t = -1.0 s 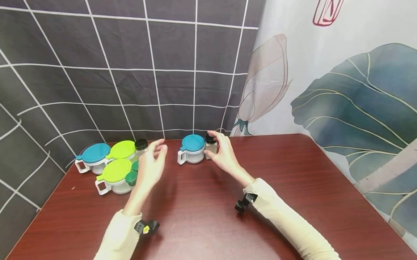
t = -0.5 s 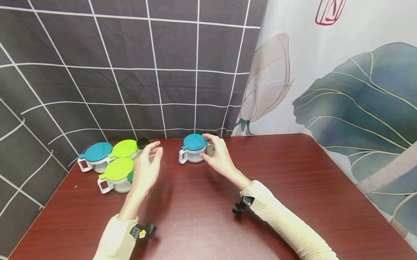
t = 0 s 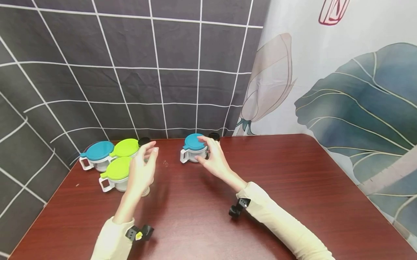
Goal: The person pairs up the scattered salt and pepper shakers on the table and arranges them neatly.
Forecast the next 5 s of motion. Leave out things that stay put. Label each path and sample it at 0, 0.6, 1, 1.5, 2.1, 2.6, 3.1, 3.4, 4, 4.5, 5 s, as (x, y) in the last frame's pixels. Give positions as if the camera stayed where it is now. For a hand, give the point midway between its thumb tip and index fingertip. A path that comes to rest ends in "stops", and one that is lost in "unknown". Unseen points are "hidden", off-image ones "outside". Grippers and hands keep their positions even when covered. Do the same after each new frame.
left hand: (158, 146) (151, 146) (144, 146) (137, 146) (129, 148) (122, 151) (114, 153) (108, 154) (103, 160) (104, 163) (106, 163)
right hand: (199, 148) (192, 150) (188, 152) (182, 153) (177, 156) (170, 159) (165, 163) (160, 166) (154, 170) stops

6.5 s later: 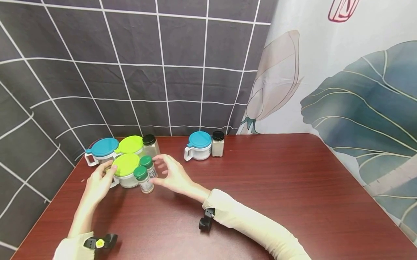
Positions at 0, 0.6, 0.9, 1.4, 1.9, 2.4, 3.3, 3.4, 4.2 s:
left hand: (114, 164) (114, 168) (114, 170) (114, 176) (113, 178) (111, 180) (110, 187) (110, 186) (105, 185)
right hand: (153, 171) (149, 174) (148, 176) (145, 177) (143, 179) (144, 180) (146, 182) (147, 182) (151, 180)

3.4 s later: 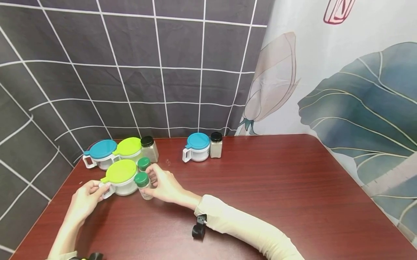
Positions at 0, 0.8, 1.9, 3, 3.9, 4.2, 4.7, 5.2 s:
white seasoning pot with lime-green lid: (122, 178) (120, 178) (126, 183) (143, 184) (162, 181) (167, 180) (178, 178) (188, 175)
small shaker with green cap: (144, 186) (148, 184) (163, 179) (178, 175) (194, 173) (201, 173) (210, 172) (218, 171)
left hand: (108, 188) (103, 187) (107, 192) (127, 192) (148, 186) (153, 186) (163, 183) (174, 179)
right hand: (145, 184) (149, 181) (164, 176) (179, 172) (196, 170) (204, 171) (212, 169) (220, 168)

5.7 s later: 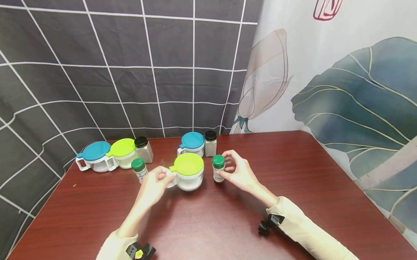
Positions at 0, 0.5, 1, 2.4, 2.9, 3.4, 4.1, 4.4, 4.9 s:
white seasoning pot with lime-green lid: (189, 171) (195, 167) (203, 166) (214, 161) (216, 160) (220, 159) (224, 155) (226, 153) (230, 150)
small shaker with green cap: (218, 168) (223, 167) (228, 165) (234, 161) (238, 159) (239, 157) (245, 154) (246, 153) (249, 151)
left hand: (175, 176) (182, 172) (191, 170) (203, 166) (206, 165) (210, 163) (216, 159) (218, 156) (222, 154)
right hand: (222, 165) (226, 164) (231, 163) (239, 158) (242, 156) (244, 153) (249, 150) (250, 149) (254, 147)

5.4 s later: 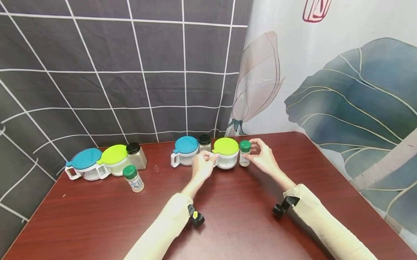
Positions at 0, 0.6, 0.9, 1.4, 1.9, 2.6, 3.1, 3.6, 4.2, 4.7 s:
left hand: (218, 156) (220, 158) (221, 159) (222, 160) (223, 157) (224, 153) (224, 153) (223, 152) (218, 153) (210, 153)
right hand: (249, 149) (250, 150) (251, 150) (253, 150) (254, 148) (257, 146) (257, 145) (258, 142) (255, 142) (249, 141)

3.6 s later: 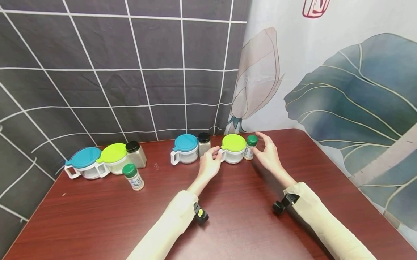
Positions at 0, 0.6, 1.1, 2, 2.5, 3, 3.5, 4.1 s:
left hand: (223, 150) (218, 151) (209, 151) (193, 151) (184, 149) (169, 146) (151, 145) (132, 147)
right hand: (257, 140) (255, 139) (249, 139) (234, 142) (227, 142) (215, 142) (201, 143) (187, 146)

